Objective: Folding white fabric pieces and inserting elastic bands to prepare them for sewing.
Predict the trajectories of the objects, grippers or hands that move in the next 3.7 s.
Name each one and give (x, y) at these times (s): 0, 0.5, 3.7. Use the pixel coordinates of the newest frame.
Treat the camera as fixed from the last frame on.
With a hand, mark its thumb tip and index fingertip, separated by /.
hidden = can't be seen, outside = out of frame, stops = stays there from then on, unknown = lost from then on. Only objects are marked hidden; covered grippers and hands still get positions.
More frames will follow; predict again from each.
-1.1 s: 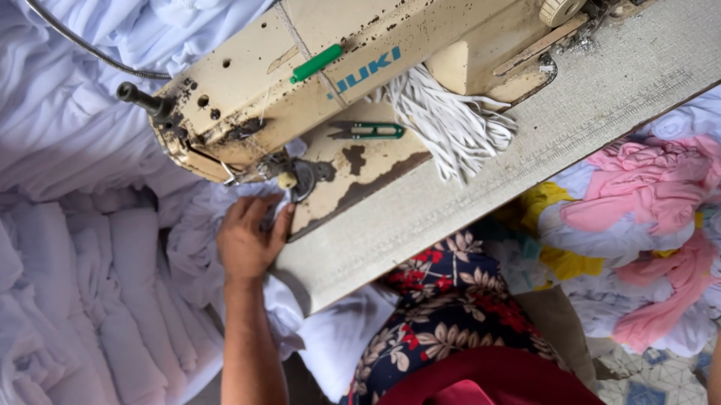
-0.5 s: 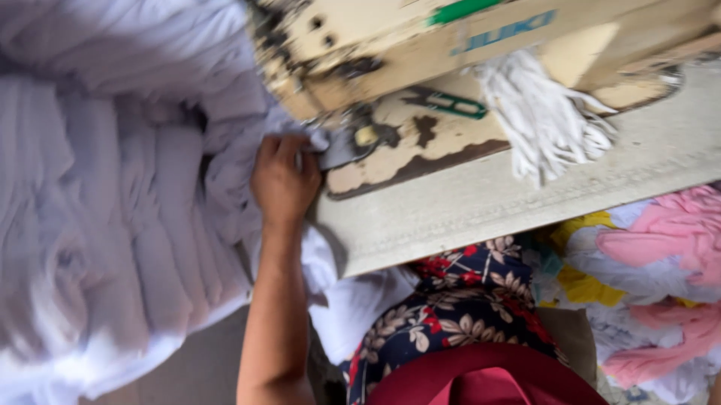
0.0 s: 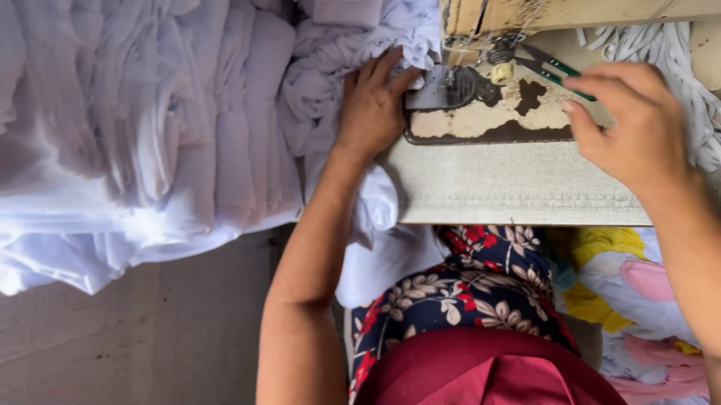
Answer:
green thread snips: (554, 71) (502, 115) hidden
gathered white fabric piece: (332, 73) (327, 76) (389, 47)
left hand: (396, 99)/(419, 70) (404, 119)/(402, 109) (393, 107)/(389, 63)
right hand: (572, 99)/(573, 74) (498, 120)/(511, 96) outside/(652, 353)

